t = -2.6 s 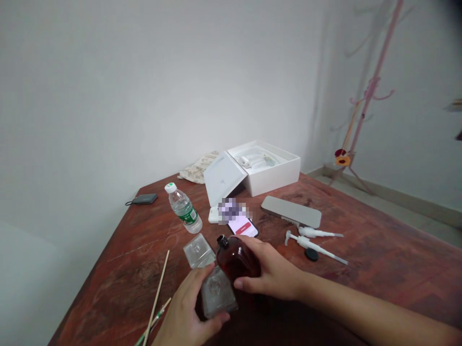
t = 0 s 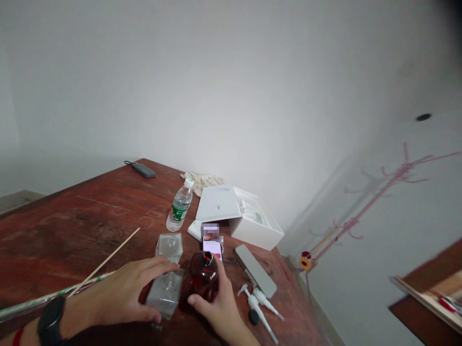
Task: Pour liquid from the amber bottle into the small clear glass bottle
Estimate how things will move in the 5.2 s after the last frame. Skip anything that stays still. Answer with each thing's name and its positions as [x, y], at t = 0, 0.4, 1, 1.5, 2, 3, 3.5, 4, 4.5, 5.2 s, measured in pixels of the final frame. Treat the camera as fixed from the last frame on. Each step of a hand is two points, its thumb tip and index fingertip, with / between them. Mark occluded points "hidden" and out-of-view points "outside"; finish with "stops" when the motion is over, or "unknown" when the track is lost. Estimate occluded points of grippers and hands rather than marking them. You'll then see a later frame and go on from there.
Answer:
left hand: [159, 322]/[179, 271] [154, 329]/[178, 268] [142, 251]/[154, 255] [147, 260]/[157, 262] [155, 263]/[151, 272] [156, 265]/[146, 281] [158, 265]/[146, 282] [162, 268]/[152, 283] unknown

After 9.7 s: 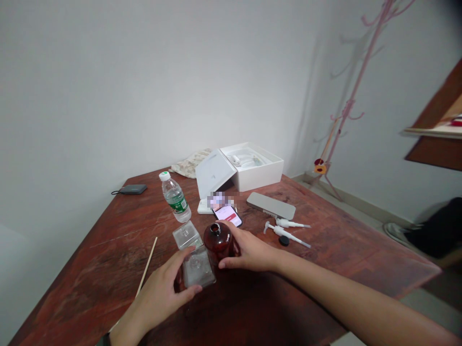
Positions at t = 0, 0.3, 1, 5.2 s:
left hand: [194, 284]/[194, 249] [195, 284]/[194, 249] [190, 292]/[195, 254] [193, 270]/[204, 275]

